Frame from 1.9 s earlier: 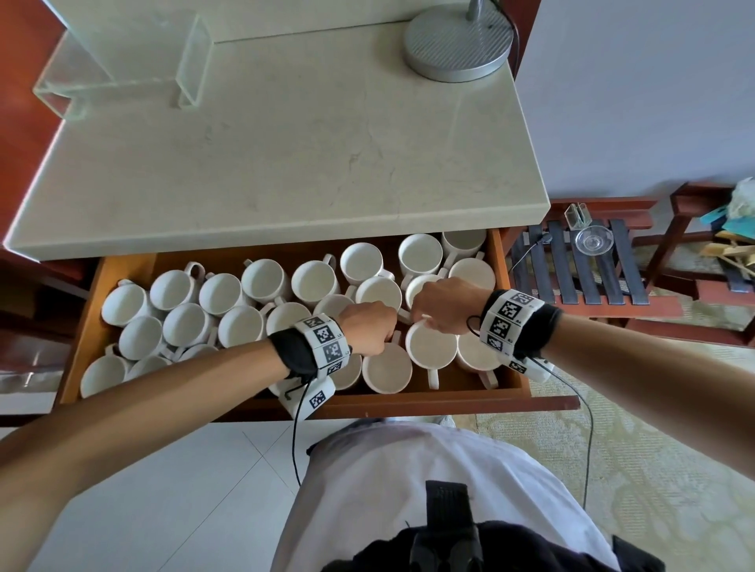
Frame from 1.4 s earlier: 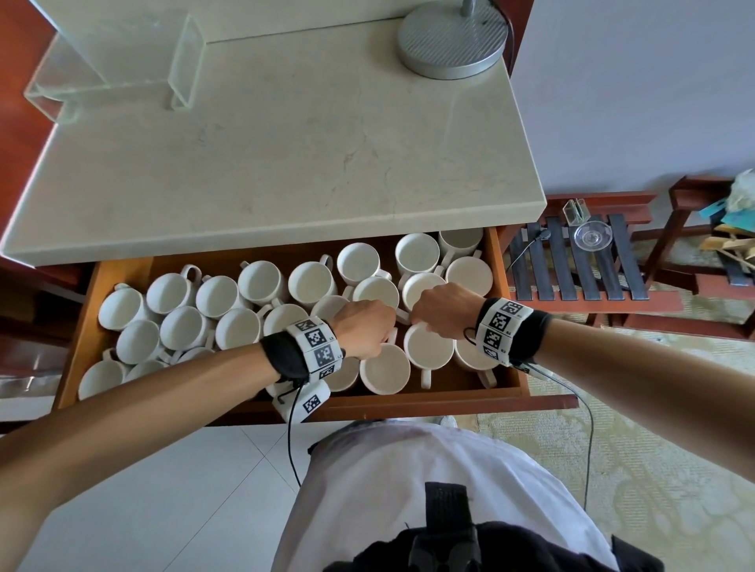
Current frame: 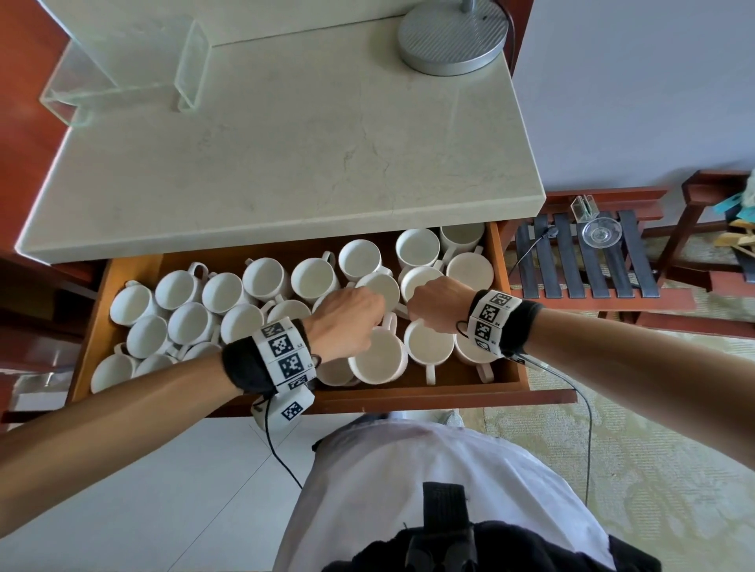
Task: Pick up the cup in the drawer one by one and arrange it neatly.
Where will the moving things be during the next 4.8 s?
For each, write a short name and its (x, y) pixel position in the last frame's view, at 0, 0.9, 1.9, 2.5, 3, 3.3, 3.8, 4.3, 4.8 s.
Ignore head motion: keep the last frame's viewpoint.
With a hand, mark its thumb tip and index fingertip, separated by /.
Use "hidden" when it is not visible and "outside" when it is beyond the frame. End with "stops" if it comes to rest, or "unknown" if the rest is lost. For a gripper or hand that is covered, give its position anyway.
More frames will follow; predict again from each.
white cup: (377, 355) (370, 320) (372, 319) (383, 285) (402, 275) (417, 283) (383, 276) (335, 276) (342, 286)
left hand: (352, 321)/(358, 333) (342, 290)/(346, 304) (351, 287)/(359, 299) (352, 275)/(341, 283) (374, 264)/(366, 271) (396, 275)/(391, 274) (356, 281)/(353, 280) (316, 301)/(310, 300) (327, 279)/(334, 304)
right hand: (428, 310)/(415, 311) (429, 326)/(416, 317) (424, 323)/(409, 314) (382, 315)/(392, 247) (394, 307)/(403, 245) (420, 316)/(407, 251) (401, 309)/(371, 250) (340, 308)/(326, 256) (358, 319)/(319, 257)

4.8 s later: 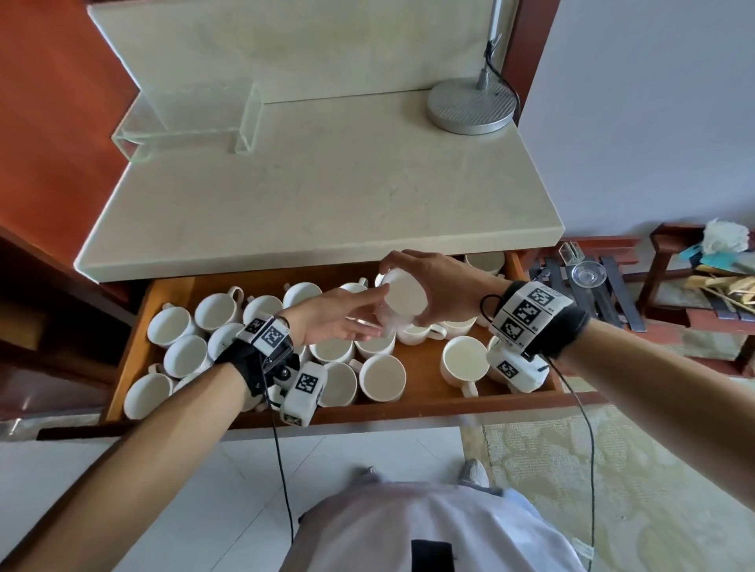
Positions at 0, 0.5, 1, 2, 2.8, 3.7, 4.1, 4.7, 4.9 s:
white cup: (402, 297) (427, 296) (418, 325) (416, 351) (415, 363) stops
white cup: (382, 377) (382, 377) (382, 377) (382, 377) (380, 382) (372, 365) (360, 357) (368, 337) (376, 310)
left hand: (390, 290)/(388, 317) (419, 294)/(412, 318) (400, 301)/(396, 333) (385, 359)/(382, 349) (368, 363)/(371, 368) (358, 332)/(362, 342) (351, 323)/(363, 331) (340, 312)/(357, 317) (348, 306)/(349, 317)
right hand: (417, 327)/(384, 271) (427, 326)/(416, 269) (426, 353)/(406, 300) (430, 374)/(399, 330) (427, 386)/(391, 348) (421, 390)/(401, 350) (426, 393)/(394, 350) (396, 345)/(388, 299) (387, 340)/(383, 279)

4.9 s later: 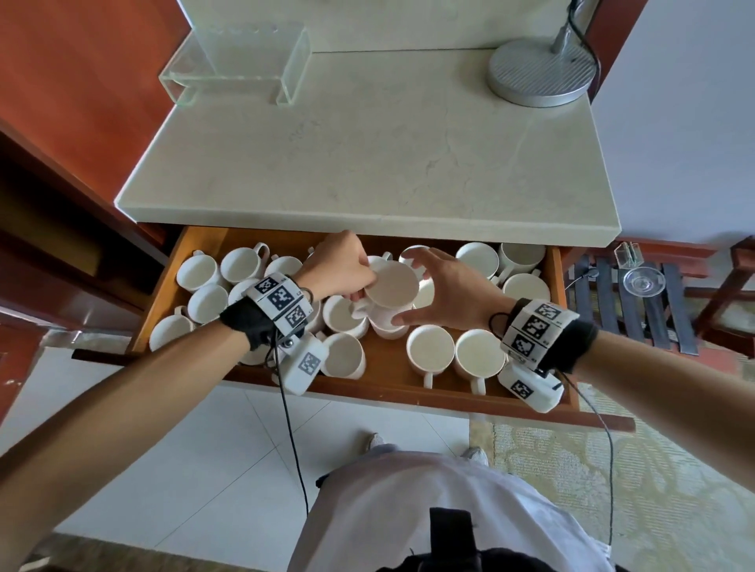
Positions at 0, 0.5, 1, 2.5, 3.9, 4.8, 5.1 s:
white cup: (390, 289) (424, 283) (434, 291) (380, 331) (379, 343) stops
left hand: (363, 281)/(361, 292) (392, 273)/(397, 281) (395, 332)/(388, 292) (337, 312)/(364, 290) (337, 296)/(346, 295) (336, 286)/(342, 288) (340, 292)/(340, 295)
right hand: (395, 323)/(403, 258) (419, 315)/(433, 263) (433, 322)/(437, 265) (389, 361)/(368, 305) (393, 373)/(366, 313) (385, 366)/(366, 304) (369, 332)/(373, 297)

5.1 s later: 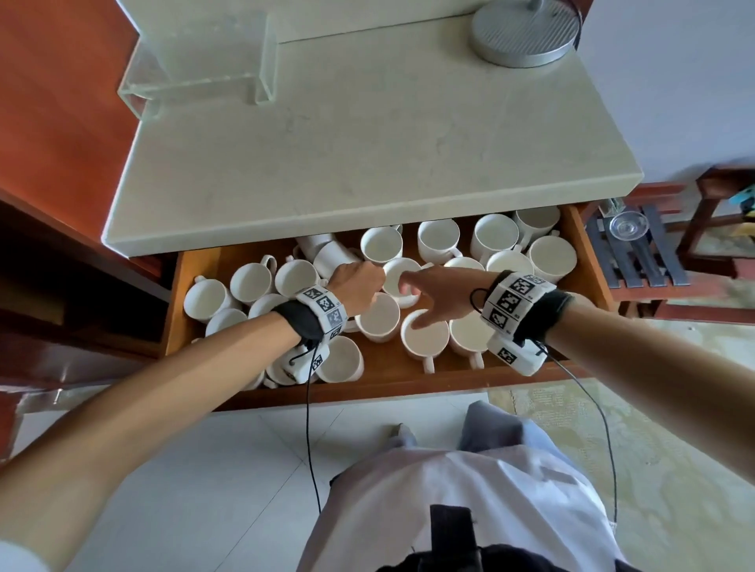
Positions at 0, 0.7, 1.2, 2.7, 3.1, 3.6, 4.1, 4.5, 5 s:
white cup: hidden (353, 273) (356, 291) (370, 295) (370, 328) (371, 342) stops
white cup: (340, 360) (340, 360) (340, 360) (318, 335) (293, 311) (298, 307) (300, 304) (302, 298) (321, 295)
left hand: (369, 290)/(369, 293) (325, 272)/(328, 279) (332, 284)/(330, 292) (313, 299)/(302, 308) (273, 280)/(268, 285) (270, 282)/(263, 285) (270, 279)/(266, 279) (275, 273)/(273, 271) (300, 280)/(281, 279)
right hand: (413, 325)/(406, 288) (362, 310)/(353, 248) (375, 320)/(346, 266) (386, 322)/(360, 270) (388, 350)/(355, 304) (387, 366)/(358, 321) (386, 371)/(358, 320) (389, 370)/(358, 320) (329, 313)/(318, 251)

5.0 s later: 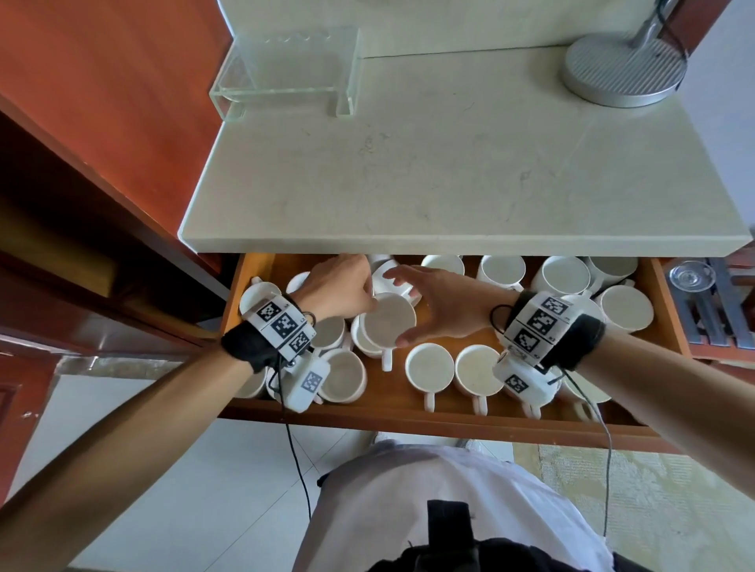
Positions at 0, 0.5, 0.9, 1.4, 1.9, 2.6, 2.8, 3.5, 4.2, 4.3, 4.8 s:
white cup: (388, 321) (397, 320) (416, 300) (417, 306) (415, 313) (363, 343) (360, 346) (354, 355) stops
white cup: (368, 339) (368, 339) (368, 339) (379, 335) (377, 319) (320, 314) (322, 316) (309, 312) (270, 319) (269, 320) (264, 321)
left hand: (366, 302)/(353, 301) (383, 302)/(366, 299) (385, 278)/(369, 292) (367, 362)/(385, 322) (372, 348)/(379, 313) (318, 344)/(317, 302) (320, 346)/(318, 306) (308, 339)/(309, 295) (270, 346)/(266, 307) (269, 348)/(265, 309) (264, 349)/(261, 310)
right hand: (396, 343)/(388, 275) (389, 359)/(394, 291) (406, 331)/(421, 278) (409, 336)/(417, 281) (412, 327)/(422, 286) (366, 371)/(372, 310) (367, 379)/(369, 322) (360, 393)/(355, 328) (370, 397)/(310, 371) (367, 388)/(308, 372) (362, 393)/(293, 374)

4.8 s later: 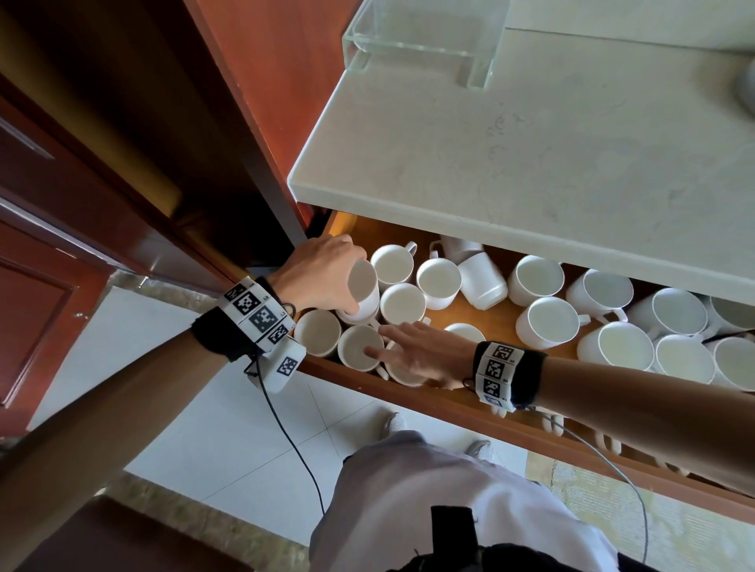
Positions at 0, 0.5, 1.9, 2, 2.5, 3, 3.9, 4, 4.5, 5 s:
white cup: (464, 337) (464, 337) (464, 337) (464, 337) (464, 337) (464, 337) (464, 355) stops
white cup: (360, 287) (371, 278) (404, 280) (404, 281) (410, 282) (413, 284) (409, 281) (408, 283) (406, 284) (407, 273)
white cup: (407, 364) (415, 328) (485, 309) (487, 308) (490, 317) (488, 319) (495, 312) (495, 312) (495, 312) hidden
left hand: (356, 315)/(357, 274) (368, 309)/(366, 272) (396, 305)/(392, 268) (396, 306)/(392, 268) (404, 304)/(408, 264) (408, 308)/(414, 267) (403, 305)/(409, 267) (401, 306)/(407, 267) (400, 307)/(403, 266) (423, 290)/(385, 259)
right hand: (433, 381)/(370, 345) (421, 363)/(402, 294) (467, 329)/(499, 285) (468, 328)/(501, 286) (472, 335)/(507, 292) (466, 340)/(503, 299) (466, 338)/(441, 334) (466, 337)/(436, 333) (465, 337)/(434, 337) (408, 327)/(416, 257)

